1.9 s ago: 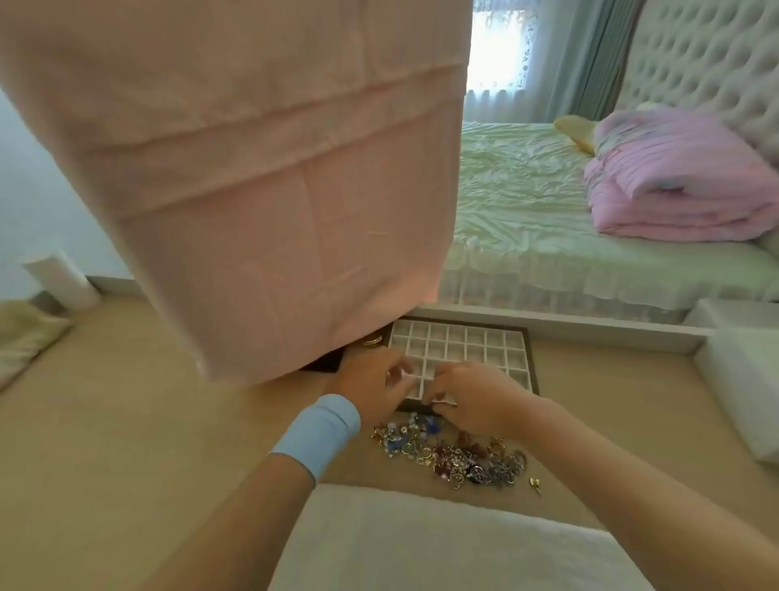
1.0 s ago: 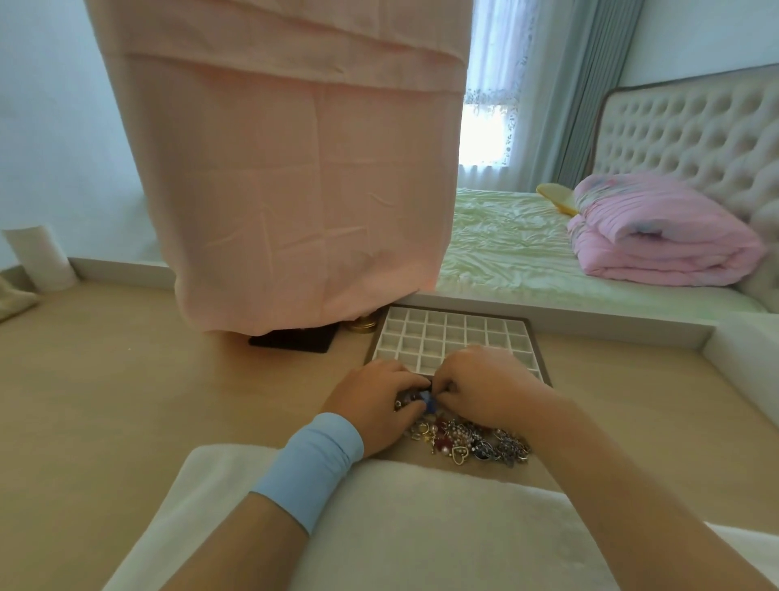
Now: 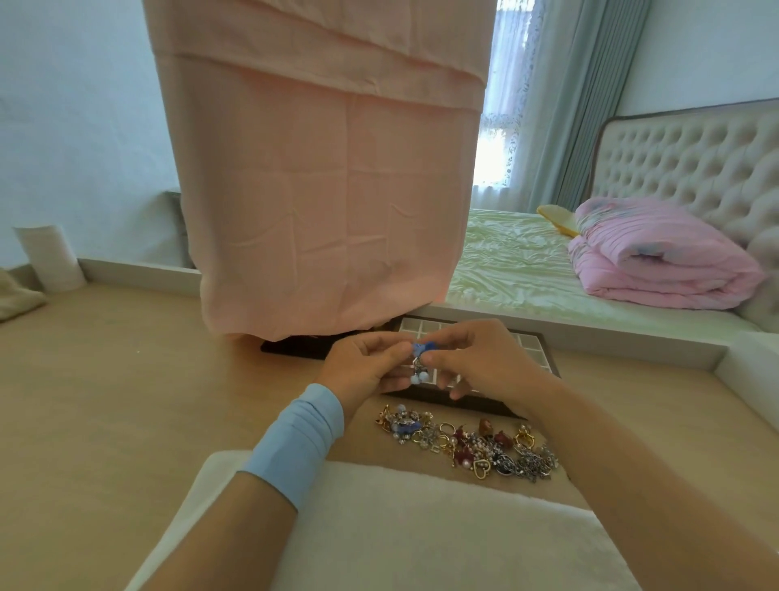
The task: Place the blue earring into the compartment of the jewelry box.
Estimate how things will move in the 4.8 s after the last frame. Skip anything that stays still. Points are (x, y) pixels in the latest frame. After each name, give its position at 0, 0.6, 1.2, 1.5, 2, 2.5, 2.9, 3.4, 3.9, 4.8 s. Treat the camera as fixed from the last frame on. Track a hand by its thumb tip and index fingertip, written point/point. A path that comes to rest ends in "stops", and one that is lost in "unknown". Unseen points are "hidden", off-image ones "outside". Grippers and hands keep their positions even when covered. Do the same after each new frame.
blue earring with pearl drops: (420, 358) (405, 348) (399, 367) (404, 370) (405, 371) (398, 369) (402, 371) (401, 366) (398, 346) (401, 355)
left hand: (411, 348)/(416, 341) (409, 355)/(405, 353) (394, 364)/(401, 356) (396, 368)/(403, 366) (401, 371)/(405, 365) (390, 367)/(399, 363) (385, 361)/(393, 349) (386, 353)/(393, 340) (398, 345)/(399, 339) (408, 358)/(399, 352)
right hand: (421, 357)/(416, 345) (406, 345)/(407, 346) (393, 360)/(402, 365) (420, 352)/(399, 357) (421, 359)/(407, 363) (396, 385)/(399, 394) (392, 357)/(403, 360) (402, 352)/(411, 361) (397, 334)/(398, 335) (404, 346)/(400, 349)

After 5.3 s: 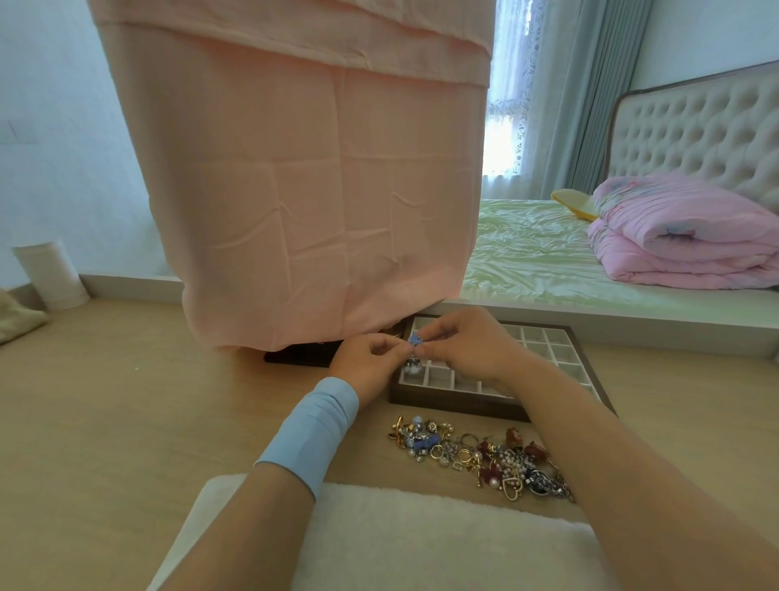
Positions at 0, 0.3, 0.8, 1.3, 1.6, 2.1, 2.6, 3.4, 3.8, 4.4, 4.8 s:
blue earring with pearl drops: (415, 350) (412, 362) (410, 373) (406, 376) (412, 378) stops
blue earring with pearl drops: (425, 442) (425, 442) (425, 442) (425, 442) (425, 442) (425, 442) (420, 409) (427, 347) (435, 352) (438, 374) (442, 376)
left hand: (413, 346)/(415, 349) (403, 347)/(405, 360) (396, 367)/(414, 374) (394, 363)/(407, 370) (401, 371)/(420, 367) (398, 367)/(410, 367) (408, 379)/(424, 388) (416, 346)/(427, 345) (431, 356)/(435, 355) (423, 370)/(437, 371) (434, 373)/(443, 367)
right hand: (412, 348)/(414, 342) (413, 363)/(413, 358) (408, 363)/(403, 365) (410, 369)/(417, 378) (431, 356)/(412, 370) (419, 388)/(413, 399) (421, 408)/(427, 413) (427, 344)/(425, 346) (437, 350)/(434, 346) (435, 365)/(432, 362) (438, 368)/(442, 366)

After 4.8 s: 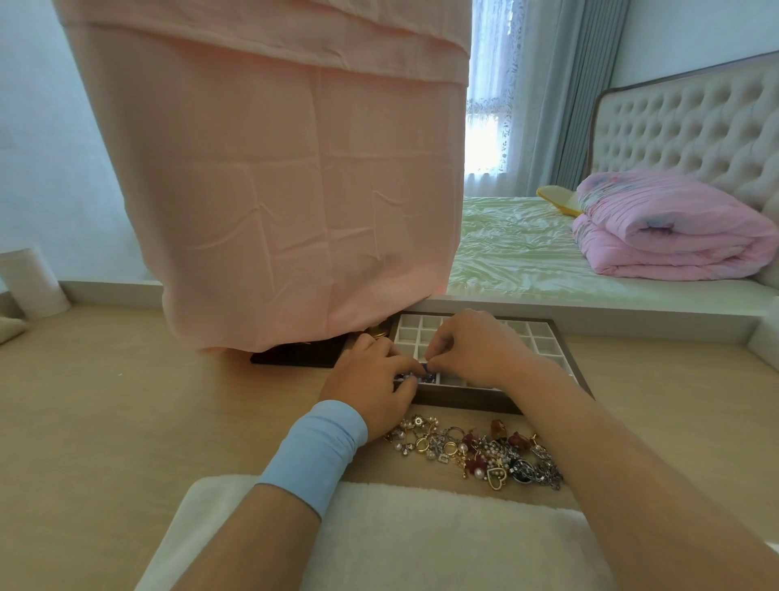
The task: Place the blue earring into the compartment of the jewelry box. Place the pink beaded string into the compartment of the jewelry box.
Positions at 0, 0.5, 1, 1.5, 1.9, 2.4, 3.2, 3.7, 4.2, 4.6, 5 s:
blue earring with pearl drops: (427, 372) (423, 363) (425, 354) (422, 369) (424, 376) (424, 376) hidden hidden hidden hidden hidden
red flower earring with pearl: hidden hidden hidden hidden hidden hidden (470, 446) (453, 368) (446, 357) (448, 374) (435, 366)
pink beaded string: (494, 452) (494, 452) (494, 452) (494, 452) (494, 452) (494, 452) (494, 452) (494, 452) (479, 437) (484, 429) (490, 426)
left hand: (419, 369)/(428, 363) (415, 362)/(416, 344) (428, 359)/(415, 350) (409, 368)/(426, 366) (404, 366)/(419, 361) (417, 372)/(426, 363) (448, 403)/(461, 405) (452, 376)/(452, 367) (438, 359)/(439, 352) (448, 385)/(444, 373) (438, 377)/(442, 359)
right hand: (424, 364)/(427, 361) (420, 353)/(426, 354) (425, 353)/(423, 344) (414, 366)/(414, 364) (431, 365)/(424, 374) (441, 359)/(422, 371) (466, 438)/(459, 433) (459, 368)/(456, 372) (458, 376)/(450, 368) (454, 359)/(454, 368) (458, 367)/(459, 373)

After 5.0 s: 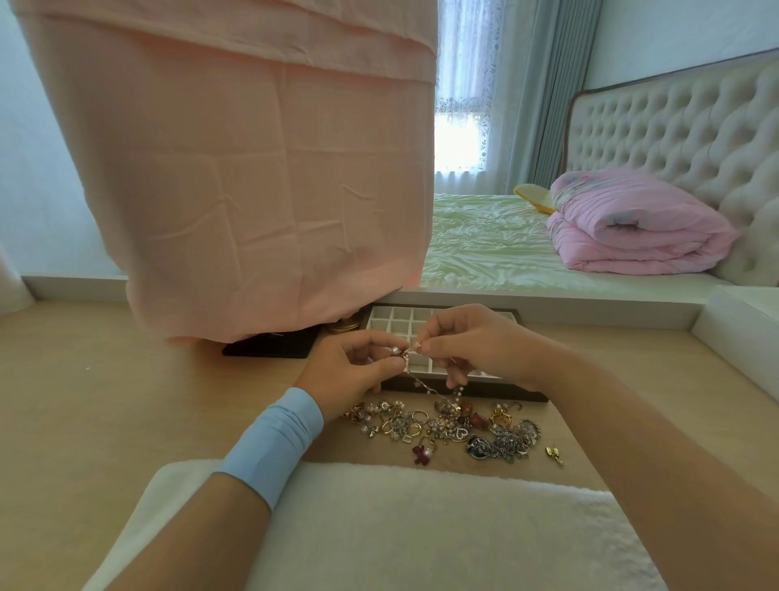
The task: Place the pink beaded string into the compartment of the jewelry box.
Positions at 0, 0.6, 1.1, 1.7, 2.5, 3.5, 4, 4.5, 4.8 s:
red flower earring with pearl: (399, 352) (399, 355) (392, 359) (395, 346) (417, 365) hidden hidden (417, 368) (417, 368)
red flower earring with pearl: (422, 453) (422, 453) (422, 453) (422, 453) (422, 453) (422, 453) (418, 456) (401, 346) (417, 340)
left hand: (401, 362)/(406, 345) (404, 366)/(399, 356) (403, 374)/(399, 352) (393, 343)/(395, 336) (399, 364)/(403, 348) (394, 381)/(397, 384) (400, 403)/(405, 407) (404, 353)/(401, 338) (407, 357)/(413, 334)
right hand: (420, 352)/(422, 358) (418, 359)/(422, 371) (416, 386)/(407, 374) (394, 350)/(394, 348) (409, 352)/(415, 352) (417, 421)/(411, 411) (412, 454)/(407, 447) (399, 344)/(401, 349) (418, 331)/(420, 342)

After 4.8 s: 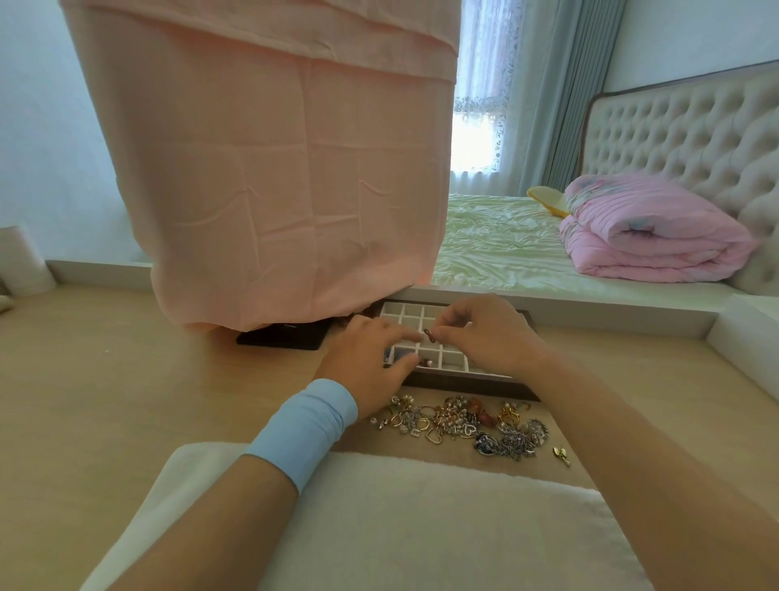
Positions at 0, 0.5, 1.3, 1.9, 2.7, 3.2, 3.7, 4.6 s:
red flower earring with pearl: (430, 335) (435, 347) (430, 361) hidden hidden hidden hidden hidden
pink beaded string: (452, 416) (452, 416) (452, 416) (452, 416) (451, 422) (446, 394) (470, 371) (447, 354)
left hand: (418, 352)/(425, 330) (420, 356)/(430, 345) (415, 363)/(427, 357) (416, 358)/(426, 355) (454, 425)/(450, 413) (436, 356)/(439, 356) (423, 348)/(438, 349) (406, 327)/(403, 345)
right hand: (430, 327)/(432, 338) (436, 335)/(434, 341) (428, 351)/(425, 357) (440, 359)/(426, 370) (451, 434)/(451, 414) (441, 377)/(441, 377) (445, 328)/(448, 342) (451, 275)/(453, 310)

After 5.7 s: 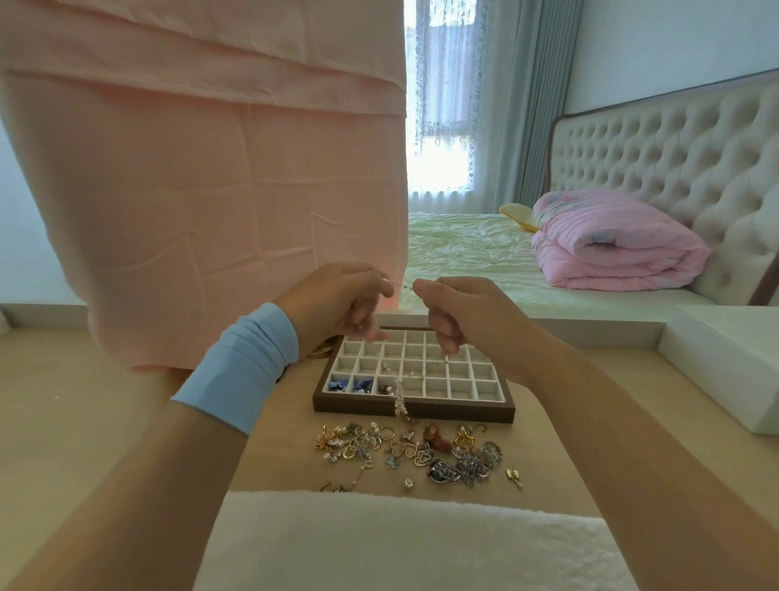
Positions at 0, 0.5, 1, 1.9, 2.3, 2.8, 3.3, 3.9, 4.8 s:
pink beaded string: (400, 370) (421, 342) (396, 314) (411, 330) (408, 371) (406, 390) (410, 387) (406, 392) (413, 391)
left hand: (387, 291)/(395, 297) (381, 236)/(374, 251) (345, 179)/(355, 194) (393, 241)/(403, 249) (414, 319)/(417, 324) (407, 386)/(409, 377) (408, 392)/(408, 389) (398, 391)/(403, 390) (410, 391)/(415, 381)
right hand: (413, 284)/(438, 318) (389, 343)/(379, 341) (398, 338)/(397, 355) (405, 361)/(404, 360) (415, 368)/(397, 362) (407, 377)/(407, 375) (403, 394)/(410, 390) (417, 383)/(408, 389) (439, 374)/(408, 385)

